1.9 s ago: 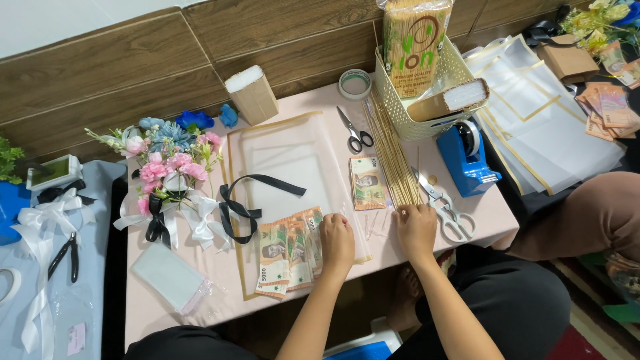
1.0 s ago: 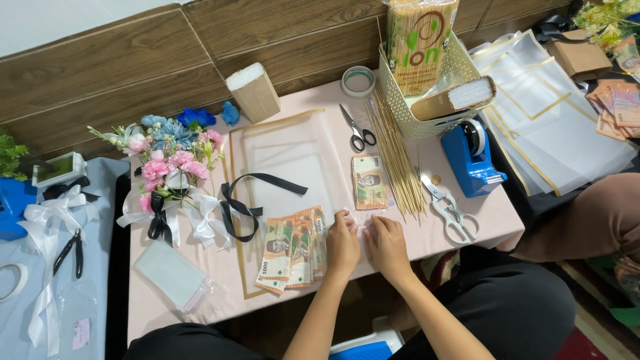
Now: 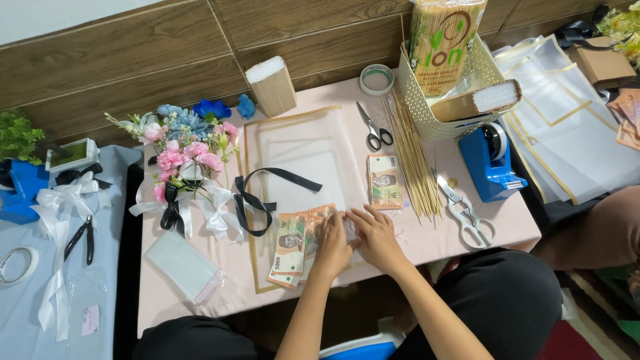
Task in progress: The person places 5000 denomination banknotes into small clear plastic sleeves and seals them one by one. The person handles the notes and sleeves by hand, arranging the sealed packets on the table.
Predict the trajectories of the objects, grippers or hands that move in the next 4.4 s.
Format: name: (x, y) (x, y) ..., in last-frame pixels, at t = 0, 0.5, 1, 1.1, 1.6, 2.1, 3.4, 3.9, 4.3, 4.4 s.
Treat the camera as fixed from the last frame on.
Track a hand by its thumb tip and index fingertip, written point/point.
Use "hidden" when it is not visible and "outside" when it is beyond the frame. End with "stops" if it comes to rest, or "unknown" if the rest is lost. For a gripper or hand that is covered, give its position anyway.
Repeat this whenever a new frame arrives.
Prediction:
5000 rupiah banknote: (385, 182) (385, 182) (385, 182) (385, 182) (385, 182) (392, 166) (349, 197) (339, 233) (339, 248) (342, 253)
small clear plastic sleeve: (351, 232) (346, 233) (333, 222) (334, 221) (332, 210) (288, 215) (278, 257) (280, 272) (291, 269) (293, 270)
left hand: (356, 242)/(347, 218) (348, 236)/(340, 214) (330, 218)/(332, 213) (329, 218)/(337, 210) (340, 190)/(337, 186) (289, 196)/(288, 192) (284, 237)/(279, 229) (299, 251)/(298, 244) (300, 258)/(300, 251) (301, 261)/(301, 253)
right hand: (360, 233)/(346, 215) (377, 224)/(377, 222) (366, 229)/(366, 229) (383, 228)/(385, 228) (400, 197)/(404, 195) (399, 171)/(407, 171) (351, 199)/(347, 195) (338, 223)/(329, 216) (333, 239)/(320, 235) (332, 240)/(320, 239)

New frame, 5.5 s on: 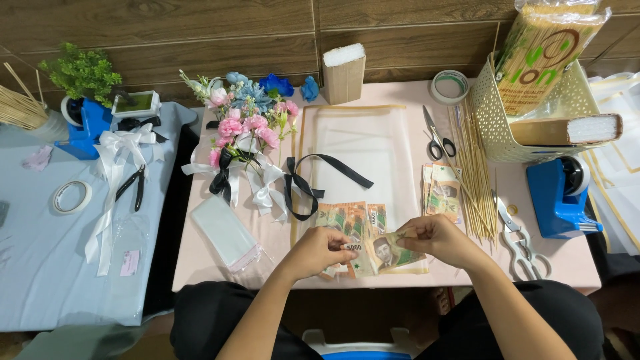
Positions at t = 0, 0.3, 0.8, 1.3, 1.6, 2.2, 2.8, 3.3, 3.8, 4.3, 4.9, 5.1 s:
5000 rupiah banknote: (386, 252) (380, 249) (366, 256) (365, 219) (362, 220) (354, 220) stops
small clear plastic sleeve: (350, 260) (350, 260) (349, 260) (353, 214) stops
left hand: (354, 258)/(357, 255) (350, 258)/(352, 252) (362, 251)/(361, 237) (348, 209)/(347, 214) (342, 215)/(340, 209) (357, 222)/(354, 228) (341, 211)/(333, 230) (343, 211)/(340, 213) (335, 210)/(341, 225) (336, 209)/(332, 229) (349, 215)/(341, 203) (340, 211)/(338, 207)
right hand: (403, 247)/(398, 239) (401, 242)/(393, 233) (378, 250)/(371, 240) (386, 230)/(389, 221) (383, 233)/(380, 231) (379, 239)/(377, 227) (378, 232)/(376, 226) (383, 233)/(381, 232) (375, 239)/(379, 250) (373, 238)/(371, 233) (377, 232)/(377, 241) (376, 234)/(379, 243)

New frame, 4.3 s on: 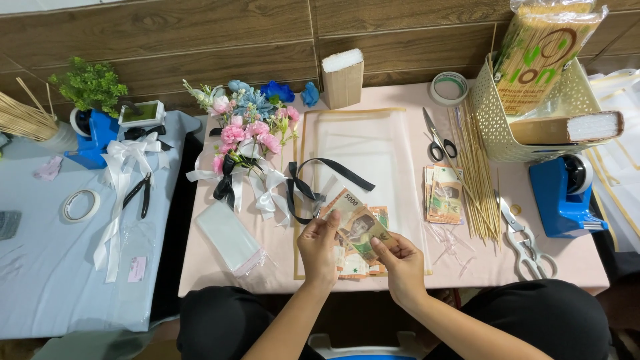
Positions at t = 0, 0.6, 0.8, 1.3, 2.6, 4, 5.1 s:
5000 rupiah banknote: (356, 223) (359, 218) (356, 220) (357, 220) (341, 213) stops
small clear plastic sleeve: (354, 221) (356, 216) (354, 218) (354, 219) (341, 213) stops
left hand: (336, 212)/(332, 233) (348, 218)/(341, 207) (339, 215)/(338, 210) (345, 216)/(342, 205) (356, 214)/(351, 231) (360, 217)/(357, 233) (368, 211)/(351, 240)
right hand: (374, 241)/(372, 236) (377, 235)/(378, 243) (377, 237)/(380, 246) (377, 237)/(381, 247) (371, 235)/(370, 230) (367, 236)/(371, 238) (371, 230)/(371, 229)

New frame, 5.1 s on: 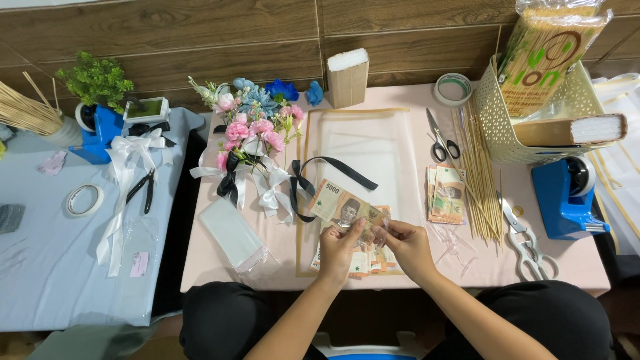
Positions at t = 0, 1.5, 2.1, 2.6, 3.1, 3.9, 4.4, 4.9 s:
5000 rupiah banknote: (347, 211) (359, 221) (358, 222) (356, 220) (362, 220) (370, 215) (376, 240) (378, 254)
small clear plastic sleeve: (348, 212) (360, 221) (359, 222) (357, 220) (363, 220) (370, 218) (376, 238) (378, 252)
left hand: (372, 209)/(355, 236) (352, 214)/(352, 211) (359, 213)/(358, 211) (347, 208)/(341, 201) (357, 212)/(348, 205) (376, 232)/(368, 246) (374, 231)/(375, 226) (369, 241)/(379, 227)
right hand: (374, 229)/(374, 227) (374, 230)/(381, 229) (374, 225)/(381, 232) (380, 227)/(381, 222) (383, 225)/(385, 218) (373, 243)/(377, 218) (378, 233)/(393, 200) (383, 230)/(382, 228)

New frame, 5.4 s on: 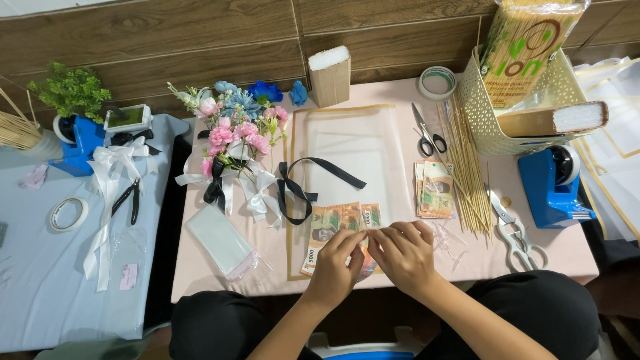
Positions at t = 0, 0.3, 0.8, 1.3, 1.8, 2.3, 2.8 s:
5000 rupiah banknote: (364, 256) (369, 261) (336, 234) (337, 236) (359, 237) (357, 243) (363, 248)
small clear plastic sleeve: (364, 254) (369, 259) (336, 234) (337, 236) (359, 237) (357, 243) (363, 248)
thin peel-off adhesive strip: (366, 233) (377, 236) (424, 215) (434, 225) (435, 230) stops
left hand: (358, 246)/(368, 231) (365, 244)/(365, 227) (321, 216)/(319, 209) (321, 216)/(317, 207) (370, 253)/(327, 215) (341, 229)/(324, 213) (348, 237)/(354, 230)
right hand: (372, 229)/(374, 235) (386, 224)/(385, 229) (419, 207)/(421, 207) (438, 219)/(446, 221) (369, 244)/(372, 217) (371, 245)/(384, 217) (376, 241)/(372, 230)

